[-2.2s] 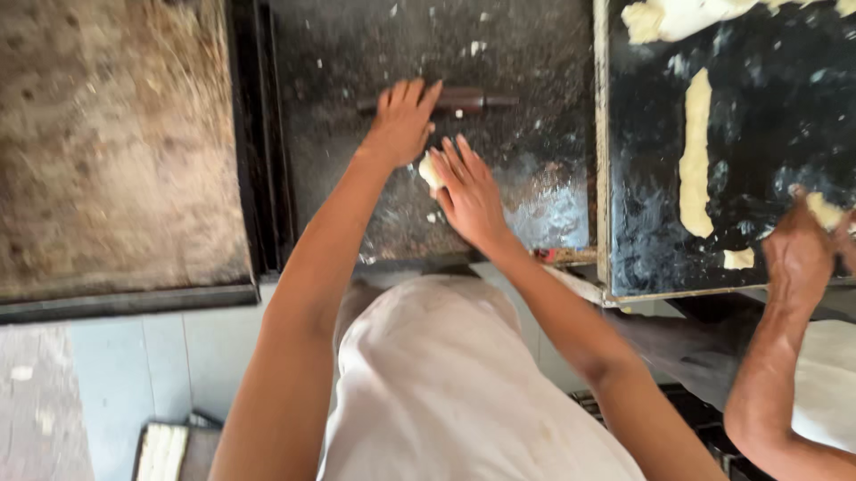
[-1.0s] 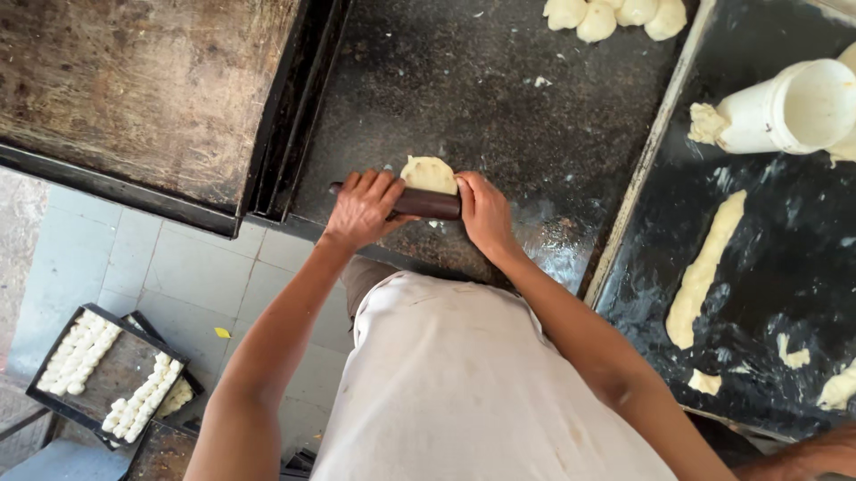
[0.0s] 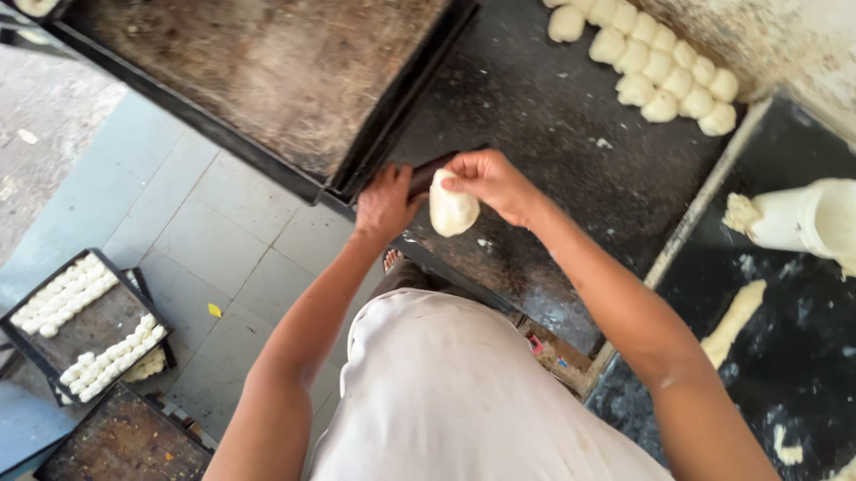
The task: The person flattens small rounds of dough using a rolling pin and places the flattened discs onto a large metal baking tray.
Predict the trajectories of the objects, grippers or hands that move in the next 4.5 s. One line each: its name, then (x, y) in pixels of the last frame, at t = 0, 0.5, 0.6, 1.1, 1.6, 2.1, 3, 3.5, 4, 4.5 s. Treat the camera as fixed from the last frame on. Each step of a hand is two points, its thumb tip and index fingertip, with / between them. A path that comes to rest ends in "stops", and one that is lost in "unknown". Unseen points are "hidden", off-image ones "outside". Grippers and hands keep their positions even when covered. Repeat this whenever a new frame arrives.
dark wooden rolling pin: (425, 175) (421, 180) (418, 175) (422, 182) (424, 185) (425, 178) (431, 181) (450, 184) (473, 177) (472, 168)
round of pale dough: (452, 204) (283, 139) (283, 132) (314, 147) (315, 154) (310, 148) (323, 157) stops
round of pale dough: (634, 90) (634, 90) (634, 90) (634, 90) (634, 90) (634, 90) (634, 90) (634, 90) (634, 90) (618, 161)
left hand: (423, 196)/(407, 170) (411, 203)/(402, 183) (413, 201)/(401, 174) (416, 205)/(403, 170) (418, 209)/(403, 177) (420, 200)/(400, 179) (426, 203)/(410, 178) (440, 208)/(425, 179) (457, 197)/(448, 166) (459, 193)/(447, 163)
right hand: (444, 181)/(442, 179) (309, 107)/(308, 120) (301, 81)/(299, 86) (318, 125)/(319, 117) (327, 113)/(329, 111) (313, 134)/(312, 127) (448, 168)/(445, 174) (550, 379)/(534, 382) (631, 156)/(646, 159) (627, 189)/(639, 168)

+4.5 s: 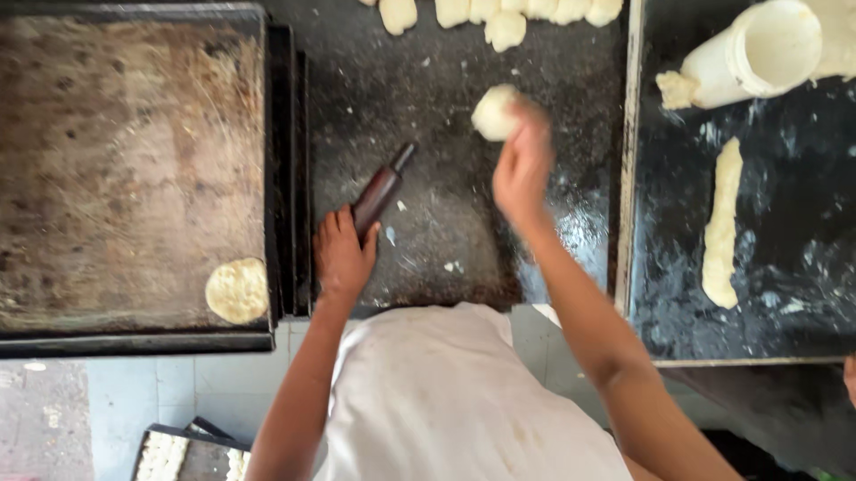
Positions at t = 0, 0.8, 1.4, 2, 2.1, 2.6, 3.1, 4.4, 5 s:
dark wooden rolling pin: (374, 199) (369, 194) (365, 210) (401, 215) (404, 256) (375, 244) (346, 232) (365, 218) (364, 211)
round of pale dough: (498, 112) (424, 206) (418, 217) (411, 204) (410, 216) (355, 261) (216, 220) (232, 206) (232, 206)
round of pale dough: (504, 29) (504, 29) (504, 29) (504, 29) (504, 29) (504, 29) (504, 29) (437, 213) (434, 218)
left hand: (378, 228)/(349, 209) (372, 225)/(342, 204) (372, 232)/(340, 219) (406, 229)/(371, 196) (413, 270)/(386, 233) (360, 255)/(334, 234) (351, 249)/(315, 236) (368, 238)/(336, 227) (367, 238)/(334, 227)
right hand: (518, 139)/(514, 117) (428, 214)/(418, 186) (387, 280)/(394, 225) (429, 166)/(425, 158) (437, 214)/(433, 202) (331, 256)/(323, 249) (187, 195)/(208, 202) (439, 232)/(432, 200) (428, 250)/(432, 185)

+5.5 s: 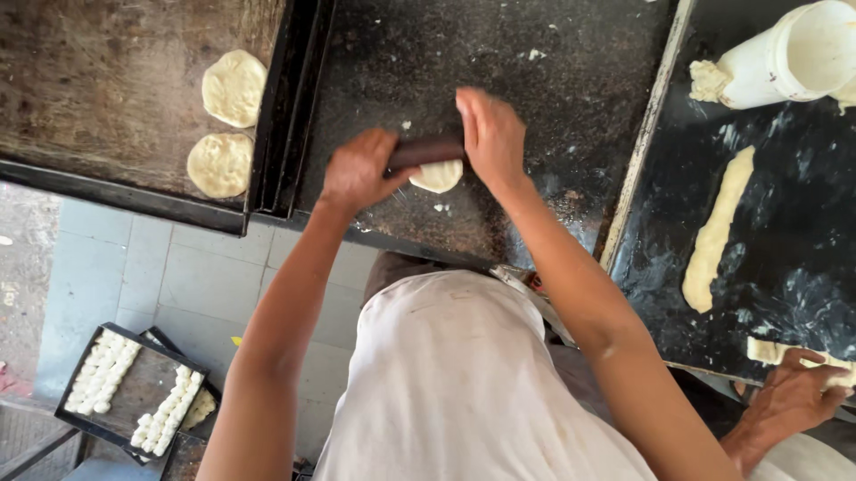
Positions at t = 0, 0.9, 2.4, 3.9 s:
dark wooden rolling pin: (420, 151) (354, 138) (355, 130) (392, 124)
round of pale dough: (436, 170) (421, 163) (244, 13) (244, 13)
round of pale dough: hidden hidden (446, 15) (423, 158)
left hand: (414, 170)/(389, 138) (356, 165)/(325, 150) (358, 155)/(325, 138) (391, 153)/(361, 130)
right hand: (457, 110)/(457, 106) (410, 158)/(422, 145) (464, 34)/(455, 6) (411, 151)/(419, 137)

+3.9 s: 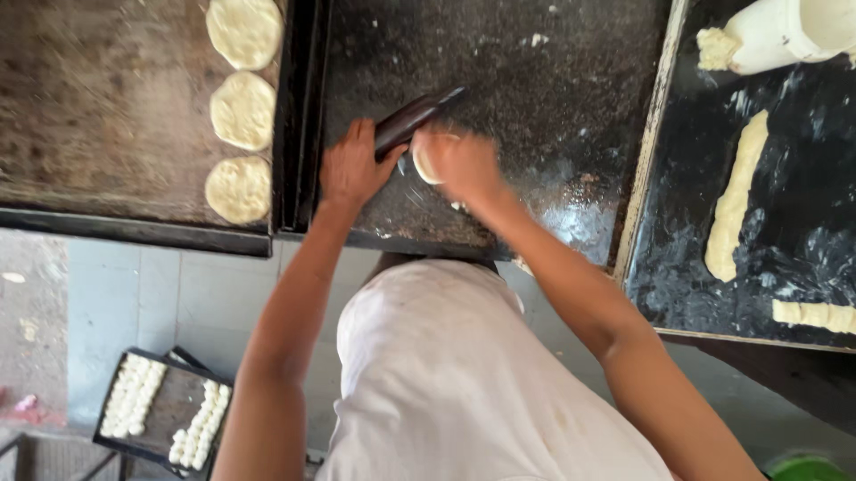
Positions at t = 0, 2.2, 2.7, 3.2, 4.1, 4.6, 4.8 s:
dark wooden rolling pin: (401, 126) (375, 136) (384, 130) (386, 133) (388, 179) (364, 149) (376, 143)
round of pale dough: (432, 156) outside stops
round of pale dough: hidden outside (454, 124) (444, 159) (437, 156) (199, 175) (106, 159)
left hand: (402, 155)/(371, 134) (370, 164)/(344, 137) (378, 160)/(350, 134) (380, 166)/(353, 140) (403, 193)/(373, 173) (374, 180)/(353, 166) (374, 182)/(363, 178)
right hand: (423, 152)/(429, 137) outside (458, 134)/(447, 108) (408, 218)/(428, 150) (453, 142)/(465, 114) (230, 164)/(234, 164) (118, 190)/(119, 176)

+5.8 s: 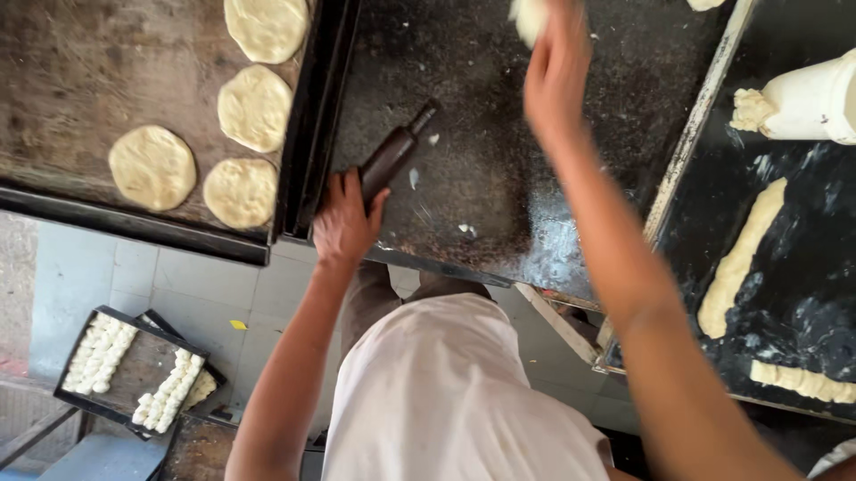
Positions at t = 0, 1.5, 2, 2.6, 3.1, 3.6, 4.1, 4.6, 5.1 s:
dark wooden rolling pin: (385, 162) (420, 152) (362, 156) (363, 176) (377, 160) (374, 150) (390, 151) stops
round of pale dough: (531, 16) (436, 177) (435, 172) (159, 62) stops
round of pale dough: hidden hidden hidden outside outside outside (482, 114) (477, 130) (459, 189)
left hand: (386, 190)/(354, 171) (420, 143)/(382, 118) (369, 181)/(336, 166) (361, 196)/(338, 166) (370, 192)/(345, 165) (374, 179)/(342, 156) (385, 187)/(357, 160) (390, 187)/(360, 159) (397, 183)/(359, 160)
right hand: (548, 46)/(549, 12) (463, 100)/(462, 94) (420, 178)/(426, 166) outside/(131, 32) (403, 21)/outside outside (483, 126)/(478, 102) (484, 138)/(473, 122) (413, 233)/(437, 183)

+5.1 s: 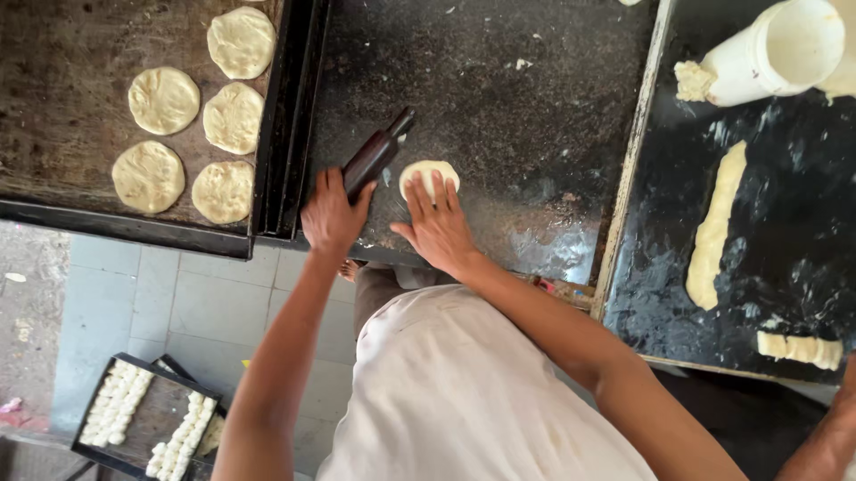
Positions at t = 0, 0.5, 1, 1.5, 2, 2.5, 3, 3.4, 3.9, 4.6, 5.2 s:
dark wooden rolling pin: (368, 162) (401, 131) (340, 154) (342, 162) (341, 171) (350, 168) (343, 169) (345, 171) (350, 162) stops
round of pale dough: (429, 183) (418, 164) (407, 168) outside (93, 29) (144, 24) (123, 15) (133, 17) (140, 12) stops
round of pale dough: outside outside outside outside outside outside outside outside outside outside (433, 162)
left hand: (375, 185)/(339, 168) (408, 137)/(372, 106) (344, 183)/(315, 172) (345, 190)/(319, 165) (343, 200)/(322, 167) (344, 202)/(324, 170) (341, 202)/(320, 170) (343, 203)/(323, 168) (344, 198)/(323, 164) (345, 192)/(318, 169) (352, 188)/(317, 169)
right hand: (389, 227)/(406, 178) (439, 78)/(439, 77) (401, 176)/(405, 159) outside/(111, 11) (62, 19)/(40, 1) (143, 1)/(126, 20) (119, 35)/(84, 43) (71, 18)/(121, 8) (100, 36)/(113, 17) outside (436, 180)/(433, 152)

